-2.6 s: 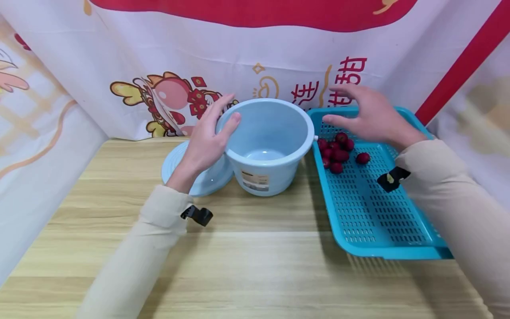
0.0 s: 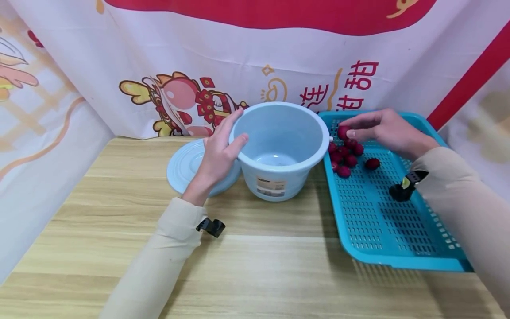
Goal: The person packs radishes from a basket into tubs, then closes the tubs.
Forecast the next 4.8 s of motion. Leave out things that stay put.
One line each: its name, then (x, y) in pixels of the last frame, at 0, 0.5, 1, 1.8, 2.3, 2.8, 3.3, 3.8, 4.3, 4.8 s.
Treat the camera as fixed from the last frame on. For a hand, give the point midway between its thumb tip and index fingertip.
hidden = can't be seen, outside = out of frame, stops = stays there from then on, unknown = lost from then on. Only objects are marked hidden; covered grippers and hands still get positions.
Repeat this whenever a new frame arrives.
red radish: (343, 132) (321, 104) (289, 112) (284, 127) (284, 127) (285, 127) (285, 129) hidden hidden hidden
right hand: (337, 128) (318, 100) (286, 109) (279, 125) (279, 126) (280, 126) (280, 126) (283, 122) (325, 107) (345, 129)

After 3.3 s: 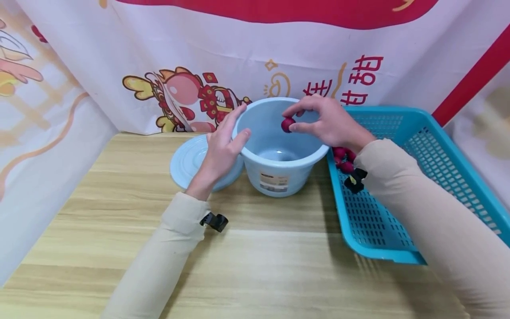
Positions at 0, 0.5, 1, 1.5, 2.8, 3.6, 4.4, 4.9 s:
red radish: (354, 139) (354, 139) (354, 139) (354, 139) (353, 134) (338, 97) (299, 109) (297, 115)
right hand: (283, 122) (286, 118) (328, 103) (349, 125) (346, 131) (333, 92) (294, 107) (292, 113)

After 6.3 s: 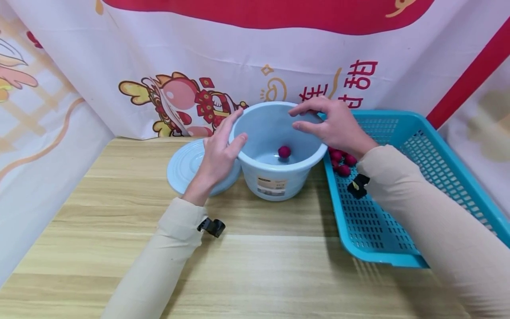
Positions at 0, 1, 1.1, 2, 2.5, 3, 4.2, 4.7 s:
red radish: (372, 163) (372, 163) (372, 163) (371, 162) (364, 153) (353, 124) (301, 104) (286, 119)
right hand: (288, 120) (340, 117) (342, 125) (362, 156) (357, 150) (347, 122) (297, 102) (283, 118)

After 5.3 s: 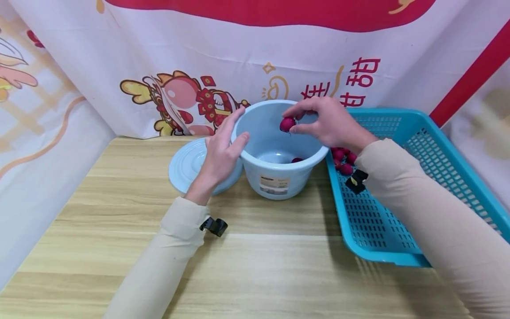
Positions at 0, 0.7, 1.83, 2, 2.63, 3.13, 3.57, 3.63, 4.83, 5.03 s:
red radish: (288, 125) (287, 156) stops
red radish: (351, 158) (351, 158) (351, 158) (351, 158) (351, 158) (351, 158) (353, 158) (353, 158) (333, 104) (323, 97)
right hand: (283, 124) (284, 126) (337, 107) (346, 112) (352, 144) (350, 153) (348, 155) (348, 155) (332, 100) (321, 94)

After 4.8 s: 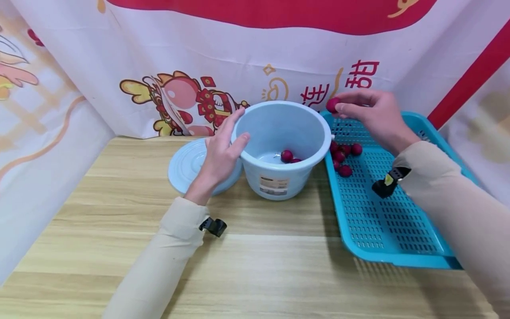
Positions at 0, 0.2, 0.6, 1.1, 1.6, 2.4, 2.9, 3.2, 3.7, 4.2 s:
red radish: (333, 105) (323, 98) (300, 102) (283, 112) (281, 124) (281, 126) (266, 162) hidden hidden hidden
right hand: (331, 101) (320, 95) (298, 97) (281, 108) (278, 123) (279, 125) (280, 125) (280, 125) (297, 106) (340, 107)

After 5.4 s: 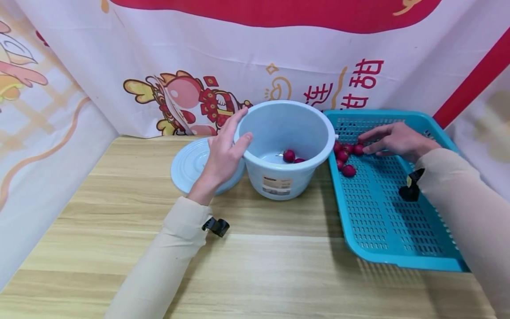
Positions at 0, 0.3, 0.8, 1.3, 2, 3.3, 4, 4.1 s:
red radish: (359, 150) (359, 151) (359, 151) (356, 131) (336, 105) (287, 119) (286, 128) (286, 128)
right hand: (355, 142) (354, 146) (353, 147) (350, 128) (332, 102) (284, 118) (283, 127) (282, 127)

